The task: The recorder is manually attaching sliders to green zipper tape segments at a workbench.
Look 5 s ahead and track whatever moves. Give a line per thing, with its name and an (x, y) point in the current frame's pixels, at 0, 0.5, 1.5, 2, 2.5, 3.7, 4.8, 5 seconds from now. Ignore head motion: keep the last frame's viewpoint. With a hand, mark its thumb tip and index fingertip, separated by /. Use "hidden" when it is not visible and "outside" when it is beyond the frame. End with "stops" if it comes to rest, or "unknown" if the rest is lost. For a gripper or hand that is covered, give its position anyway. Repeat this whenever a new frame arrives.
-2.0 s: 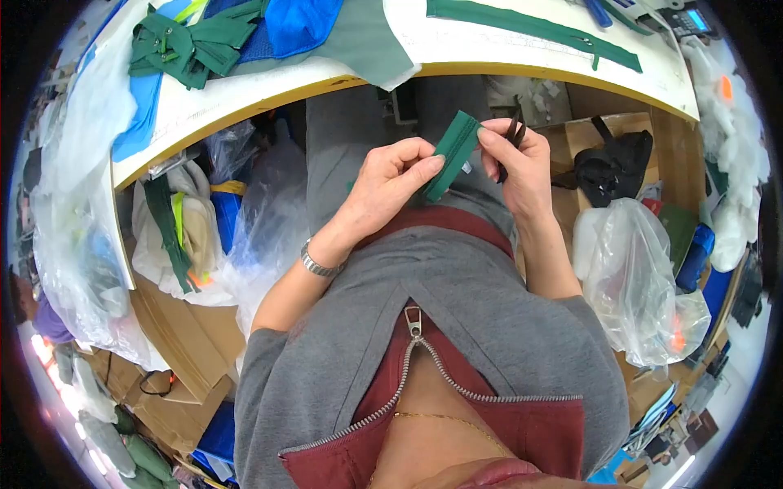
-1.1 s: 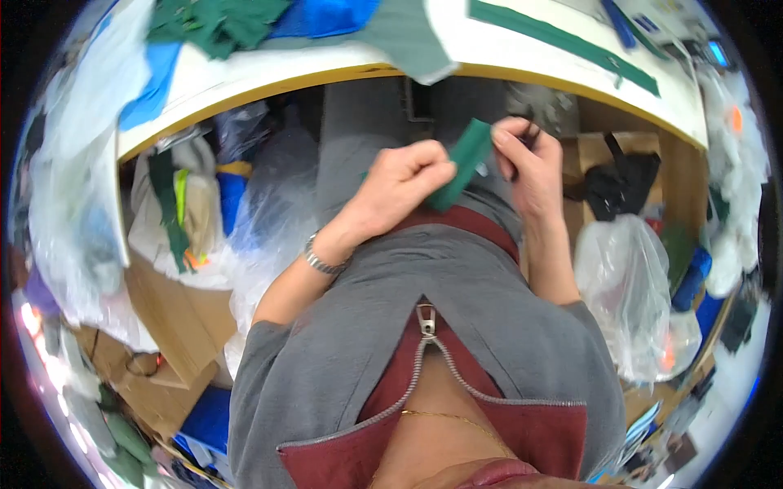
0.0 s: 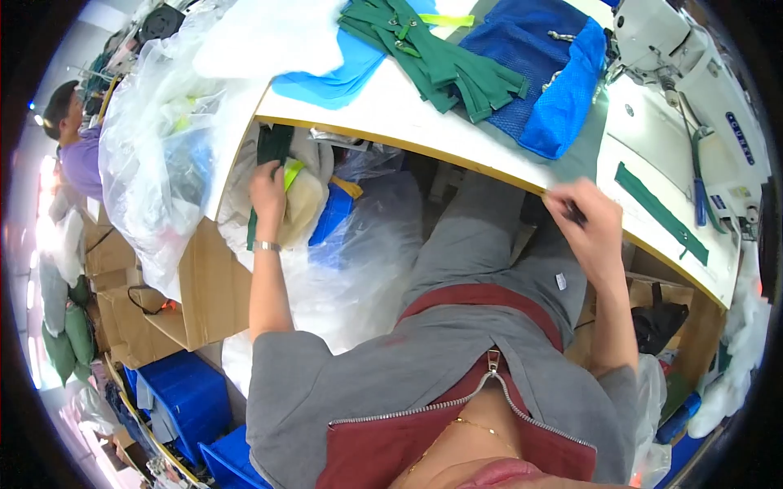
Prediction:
black thread snips: (574, 213) (589, 235) (613, 274) (587, 273) (569, 275) (563, 286) (568, 284) (558, 298)
green zipper: (267, 165) (260, 200) hidden hidden hidden hidden hidden hidden
green zipper: hidden (476, 105) (537, 312) (533, 283) (531, 296) (532, 295) (534, 295) (529, 299)
left hand: (280, 170)/(277, 164) (456, 175)/(478, 157) (488, 246)/(489, 212) (543, 255)/(540, 255) (538, 258)/(535, 247) (525, 264)/(528, 260) (530, 266)/(533, 258) (524, 268)/(529, 260)
right hand: (557, 206)/(557, 201) (509, 143)/(498, 126) (587, 273)/(586, 267) (567, 269)/(559, 261) (541, 280)/(539, 277) (539, 279)/(540, 267) (543, 281)/(540, 271) (536, 290)/(540, 272)

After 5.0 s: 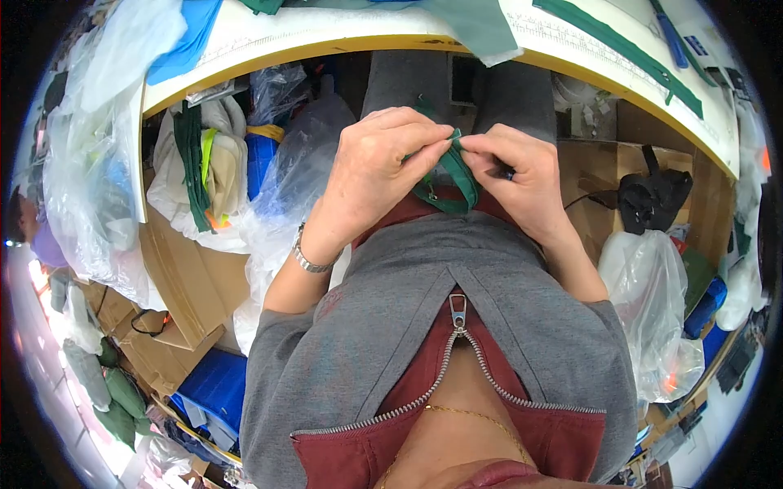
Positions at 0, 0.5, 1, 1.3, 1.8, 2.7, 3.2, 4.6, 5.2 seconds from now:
black thread snips: (505, 170) (506, 154) (501, 160) (479, 150) (463, 138) (460, 148) (458, 153) (554, 138) (603, 139)
green zipper: (462, 180) (463, 174) (464, 177) (458, 168) (455, 176) (454, 176) (449, 185) (474, 184) (538, 163)
small white and green fabric scrap: hidden (451, 133) (450, 133) (444, 122) (445, 123) hidden hidden (300, 87) (499, 155)
left hand: (439, 141)/(442, 129) (441, 142)/(442, 137) (440, 143)/(440, 141) (435, 134)/(433, 131) (437, 138)/(434, 131) (435, 144)/(414, 145) (430, 147)/(412, 152) (300, 85)/(312, 86) (486, 167)/(485, 163)
right hand: (472, 166)/(468, 142) (469, 160)/(467, 145) (476, 164)/(477, 135) (475, 164)/(484, 135) (469, 150)/(475, 131) (463, 155)/(469, 149) (463, 165)/(472, 152) (516, 141)/(510, 135) (512, 162)/(510, 146)

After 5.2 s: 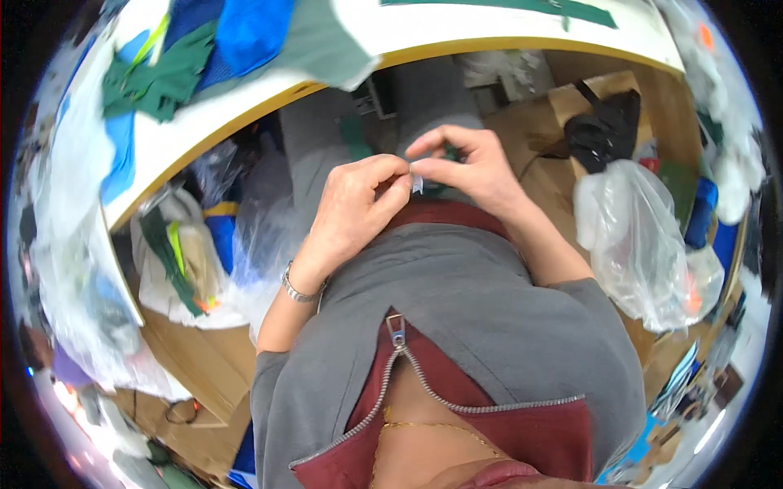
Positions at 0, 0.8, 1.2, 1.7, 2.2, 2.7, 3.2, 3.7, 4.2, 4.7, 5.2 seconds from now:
black thread snips: (518, 99) (560, 85) (543, 86) (551, 103) (430, 143) (430, 148) (436, 157) (429, 169) (432, 159) (440, 154) (398, 169)
green zipper: (450, 154) (472, 92) (471, 128) (400, 133) (384, 166) (387, 177) (398, 168) (398, 172) (396, 180) (395, 180) (389, 163)
small white and green fabric scrap: (410, 163) (535, 64) hidden hidden hidden hidden hidden hidden hidden hidden hidden
left hand: (402, 178)/(401, 175) (461, 110)/(470, 119) (452, 158)/(457, 157) (360, 161)/(362, 157) (358, 162)/(356, 159) (349, 164)/(366, 167) (376, 169)/(367, 159) (370, 176)/(370, 169) (369, 180)/(367, 178) (369, 182)/(367, 178) (364, 175)/(362, 173)
right hand: (422, 165)/(418, 149) (553, 65)/(544, 65) (512, 79)/(517, 85) (538, 103)/(536, 87) (396, 166)/(398, 163) (396, 173)/(398, 170) (399, 170)/(396, 157) (401, 179)/(392, 164) (401, 181)/(394, 174) (406, 179)/(402, 175) (413, 178)/(403, 150)

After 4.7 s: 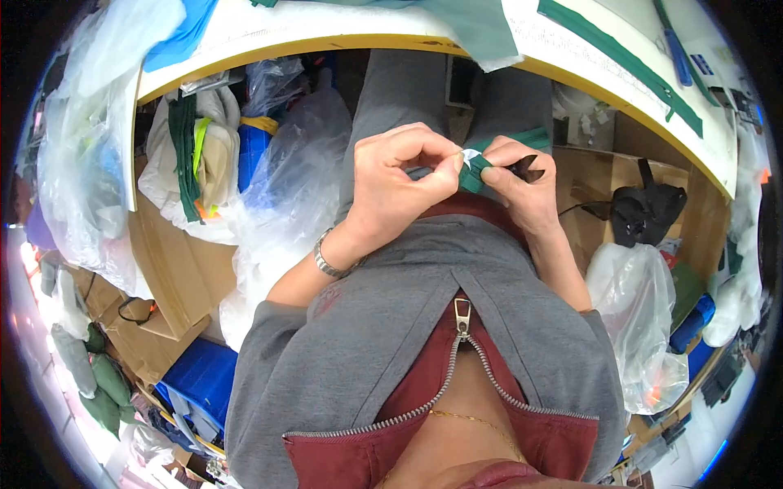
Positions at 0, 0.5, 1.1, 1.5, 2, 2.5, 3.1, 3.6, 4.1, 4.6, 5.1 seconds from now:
black thread snips: (524, 167) (484, 163) (503, 159) (491, 167) (503, 157) (474, 163) (490, 166) (512, 200) (558, 149) (556, 148) (565, 147)
green zipper: (475, 171) (478, 154) (467, 164) (465, 155) (470, 167) (473, 156) (464, 155) (466, 193) (483, 148) (486, 150) (492, 147)
small white and green fabric scrap: (470, 155) (462, 147) (459, 146) (464, 151) (455, 140) (457, 144) (451, 144) (316, 83) hidden hidden hidden
left hand: (453, 163)/(452, 157) (448, 154)/(447, 151) (444, 151)/(444, 149) (451, 153)/(450, 151) (443, 139)/(446, 150) (450, 149)/(447, 156) (444, 146)/(441, 151) (322, 83)/(329, 90) (138, 437)/(127, 429) (110, 361)/(95, 344) (227, 357)/(214, 318)
right hand: (483, 175)/(480, 169) (492, 177)/(498, 148) (478, 163)/(479, 155) (466, 166)/(474, 154) (464, 163)/(471, 165) (481, 178)/(486, 151) (468, 162)/(471, 157) (476, 193)/(483, 193) (537, 130)/(524, 130) (538, 128)/(527, 127) (551, 126)/(539, 122)

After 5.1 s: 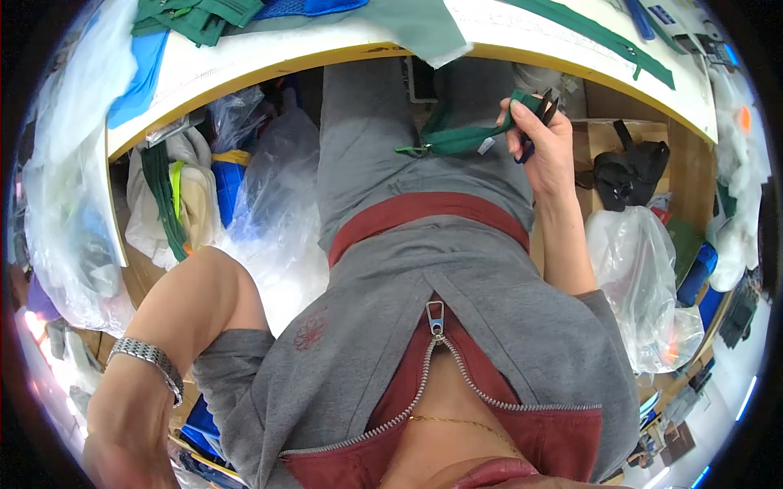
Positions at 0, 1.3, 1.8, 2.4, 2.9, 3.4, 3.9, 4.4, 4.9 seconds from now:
black thread snips: (536, 125) (443, 87) outside outside (448, 86) (498, 132) (500, 125) (425, 117) (454, 106)
green zipper: (459, 141) (162, 195) (152, 211) hidden hidden hidden hidden hidden hidden
green zipper: hidden hidden hidden (211, 31) (269, 57) (311, 91) (317, 127) (374, 99) (411, 126)
left hand: (230, 403)/(206, 373) (160, 194)/(160, 185) (187, 159)/(186, 155) (254, 49)/(299, 19) (317, 57)/(340, 41) (243, 66)/(245, 31) (274, 80)/(299, 37) (371, 101)/(360, 45) (392, 108)/(397, 103)
right hand: (517, 107)/(504, 105) (411, 102)/(400, 96) outside (303, 26)/(319, 20) (410, 79)/(394, 81) (473, 134)/(472, 133) (478, 129)/(478, 123) (380, 128)/(387, 98) (412, 126)/(410, 123)

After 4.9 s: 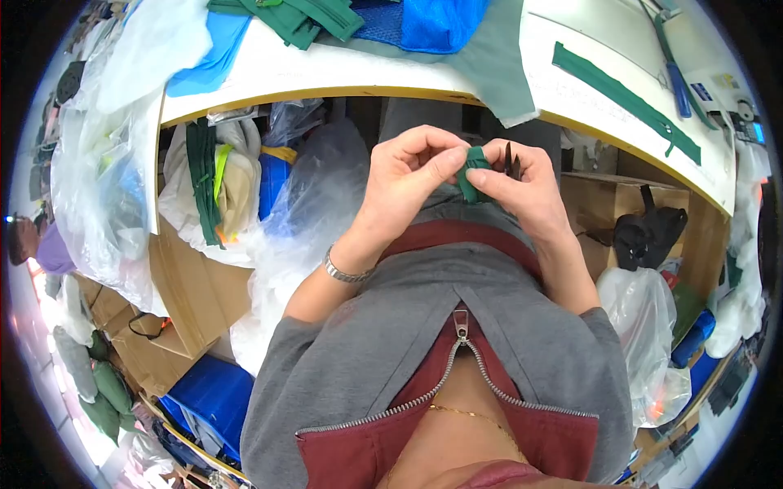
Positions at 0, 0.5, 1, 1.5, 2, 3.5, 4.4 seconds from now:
black thread snips: (511, 165) (523, 163) (513, 182) (517, 197) (509, 212) (482, 182) (485, 198)
green zipper: (472, 175) (474, 175) (472, 192) (475, 204) (459, 196) (461, 186) (463, 187)
left hand: (460, 156)/(463, 150) (451, 158)/(451, 148) (445, 174)/(444, 174) (452, 188)/(449, 186) (436, 179)/(434, 178) (446, 184)/(448, 180) (445, 177)/(440, 177)
right hand: (474, 175)/(471, 171) (481, 165)/(475, 155) (473, 187)/(470, 175) (479, 202)/(476, 188) (476, 196)/(472, 184) (478, 187)/(485, 180) (467, 200)/(480, 192)

